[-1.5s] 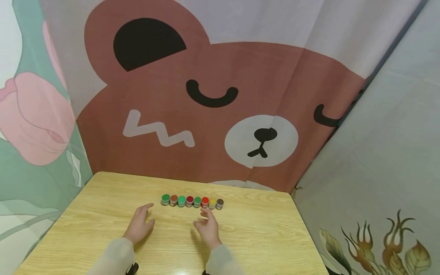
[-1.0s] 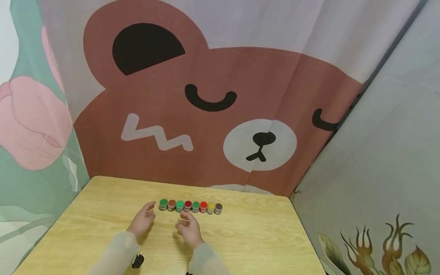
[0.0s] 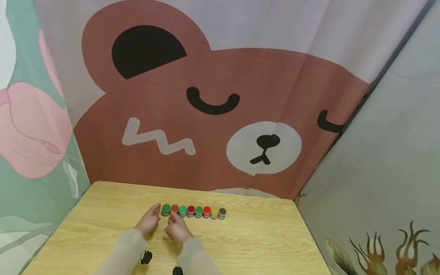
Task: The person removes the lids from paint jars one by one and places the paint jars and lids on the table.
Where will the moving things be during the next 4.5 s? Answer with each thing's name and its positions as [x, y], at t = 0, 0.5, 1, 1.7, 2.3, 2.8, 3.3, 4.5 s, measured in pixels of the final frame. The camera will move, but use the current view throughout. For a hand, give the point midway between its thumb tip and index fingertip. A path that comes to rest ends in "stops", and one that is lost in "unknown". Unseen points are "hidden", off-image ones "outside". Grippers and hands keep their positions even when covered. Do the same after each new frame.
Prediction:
small jar of green paint: [166, 212] [166, 212] [164, 216] [170, 231] [183, 241] [191, 246] stops
green paint jar lid: [166, 208] [166, 208] [165, 212] [171, 227] [183, 237] [191, 242] stops
left hand: [161, 210] [161, 211] [160, 216] [168, 231] [182, 240] [190, 243] [192, 241] [192, 239]
right hand: [169, 221] [167, 220] [169, 221] [177, 231] [188, 241] [195, 245] stops

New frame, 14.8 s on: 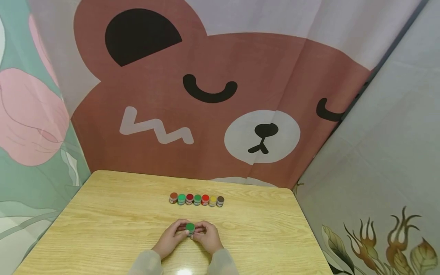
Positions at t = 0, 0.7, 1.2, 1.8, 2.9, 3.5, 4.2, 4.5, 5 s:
small jar of green paint: [190, 231] [190, 231] [190, 231] [190, 231] [190, 230] [200, 225] [219, 221] [224, 223] [230, 220]
green paint jar lid: [190, 227] [190, 227] [190, 227] [191, 227] [177, 218] [170, 226] [172, 244] [173, 248] [174, 249]
left hand: [192, 227] [191, 226] [193, 230] [193, 231] [179, 218] [172, 226] [174, 243] [176, 247] [176, 252]
right hand: [194, 233] [193, 232] [193, 233] [192, 232] [191, 233] [201, 228] [220, 224] [226, 225] [231, 222]

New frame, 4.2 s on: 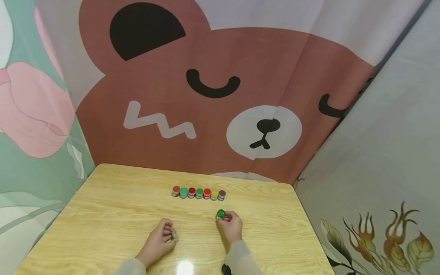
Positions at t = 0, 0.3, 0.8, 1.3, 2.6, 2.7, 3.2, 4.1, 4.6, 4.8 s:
small jar of green paint: [221, 215] [226, 216] [232, 214] stops
left hand: [177, 235] [179, 238] [179, 243] [180, 244] [176, 232] [174, 227] [172, 206] [171, 192] stops
right hand: [221, 218] [227, 219] [233, 216] [233, 216] [213, 220] [207, 219] [189, 210] [178, 204] stops

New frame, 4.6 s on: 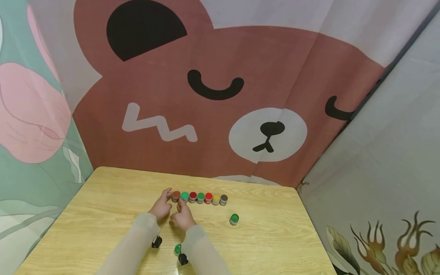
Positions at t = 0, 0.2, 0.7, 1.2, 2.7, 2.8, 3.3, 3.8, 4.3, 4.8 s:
small jar of reddish-brown paint: [176, 196] [174, 199] [173, 210] [182, 216] [193, 228] stops
left hand: [171, 197] [169, 198] [172, 208] [181, 219] [192, 228] [192, 228] [193, 223] stops
right hand: [177, 208] [178, 208] [180, 214] [187, 219] [197, 231] stops

